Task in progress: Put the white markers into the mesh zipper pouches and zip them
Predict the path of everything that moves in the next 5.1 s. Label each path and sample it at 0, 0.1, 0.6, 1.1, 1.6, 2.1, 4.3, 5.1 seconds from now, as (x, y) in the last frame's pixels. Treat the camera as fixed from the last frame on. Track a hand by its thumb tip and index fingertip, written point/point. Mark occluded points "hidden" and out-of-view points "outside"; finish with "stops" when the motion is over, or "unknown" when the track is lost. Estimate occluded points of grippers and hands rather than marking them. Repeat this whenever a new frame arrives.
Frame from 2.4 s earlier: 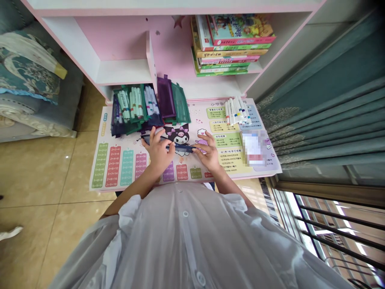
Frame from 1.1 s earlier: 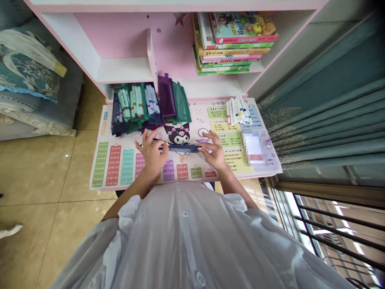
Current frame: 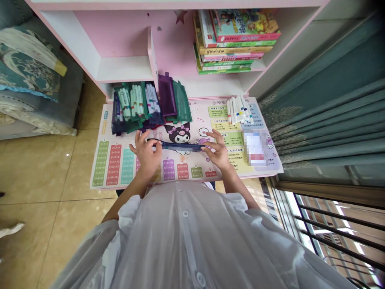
navy mesh zipper pouch with markers: (177, 147) (177, 147) (178, 147) (179, 147) (180, 146) (181, 147) (143, 106) (144, 105)
left hand: (158, 143)/(159, 146) (157, 143)/(159, 146) (153, 142)/(154, 146) (151, 141)/(151, 145) (149, 142)/(149, 146) (157, 145)/(154, 143) (134, 106)/(136, 112) (136, 105)/(133, 110)
right hand: (202, 147)/(201, 147) (202, 147)/(201, 147) (204, 147)/(203, 146) (207, 146)/(206, 145) (208, 145)/(207, 145) (208, 146)/(206, 146) (148, 103)/(151, 109) (154, 105)/(158, 110)

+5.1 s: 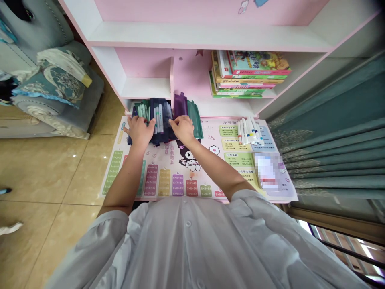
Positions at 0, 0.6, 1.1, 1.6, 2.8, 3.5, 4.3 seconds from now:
green mesh zipper pouch: (194, 117) (194, 117) (198, 118) hidden (190, 161) (178, 165) (179, 164)
left hand: (154, 120)/(150, 123) (182, 146)/(179, 142) (189, 158)/(188, 156) (194, 154)/(194, 156) (175, 161)/(177, 165) (208, 165)/(208, 164) (210, 164)/(209, 167)
right hand: (170, 121)/(173, 125) (199, 141)/(199, 132) (205, 135)/(202, 137) unknown

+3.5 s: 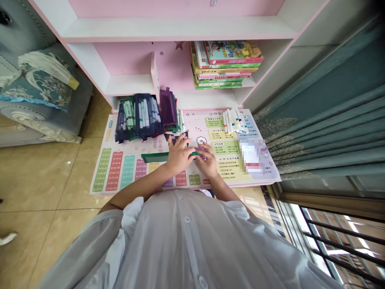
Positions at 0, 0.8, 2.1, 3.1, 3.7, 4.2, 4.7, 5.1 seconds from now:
green mesh zipper pouch: (165, 157) (165, 156) (166, 155) (168, 158) (169, 158) (173, 158) stops
left hand: (195, 155)/(194, 154) (196, 153)/(195, 157) (185, 157)/(186, 159) (179, 157)/(180, 161) (177, 157)/(178, 161) (174, 157)/(175, 161) (171, 156)/(172, 161) (170, 156)/(170, 161)

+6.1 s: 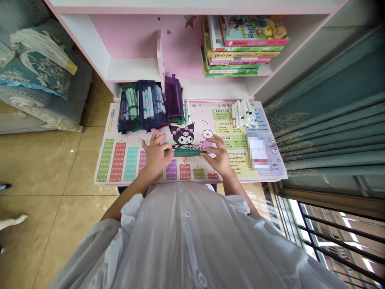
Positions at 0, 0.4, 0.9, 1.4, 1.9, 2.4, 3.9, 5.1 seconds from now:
left hand: (170, 150)/(170, 155) (169, 150)/(169, 155) (166, 150)/(166, 155) (162, 149)/(164, 154) (158, 148)/(159, 153) (154, 149)/(155, 152) (176, 154)/(176, 160) (177, 150)/(174, 157)
right hand: (201, 152)/(201, 152) (202, 152)/(202, 152) (203, 152)/(204, 151) (205, 151)/(205, 151) (208, 150)/(208, 150) (208, 150)/(209, 150) (203, 142)/(204, 140) (190, 141)/(192, 145)

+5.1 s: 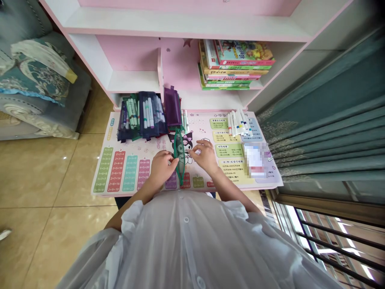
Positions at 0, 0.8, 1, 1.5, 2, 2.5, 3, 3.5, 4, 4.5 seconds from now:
white marker: (186, 120) (190, 120) (193, 120) (181, 142) (177, 152) hidden hidden hidden hidden hidden
white marker: (184, 120) (184, 120) (184, 120) (184, 120) (184, 120) (184, 120) (184, 120) (185, 121) (188, 128) (176, 151)
right hand: (189, 150)/(191, 153) (188, 127)/(193, 125) (191, 129)/(192, 131) (183, 155)/(185, 159) (179, 162)/(180, 165) (179, 155)/(180, 158) (187, 124)/(189, 125) (184, 126)/(192, 122) (188, 136)/(189, 138) (176, 159)/(180, 161)

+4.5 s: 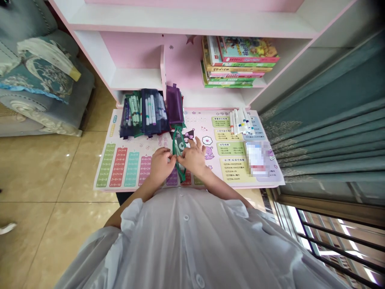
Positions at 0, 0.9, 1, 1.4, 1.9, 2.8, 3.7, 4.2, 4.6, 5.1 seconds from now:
white marker: hidden (185, 118) (185, 118) (185, 118) (186, 116) (181, 143) (179, 148) (179, 153) stops
right hand: (178, 156)/(181, 158) (190, 124)/(190, 124) (188, 122)/(189, 122) (185, 120)/(188, 121) (186, 122)/(192, 118) (181, 153)/(183, 156) (178, 156)/(182, 156) (187, 132)/(188, 131) (182, 128)/(185, 127) (179, 127)/(183, 121)

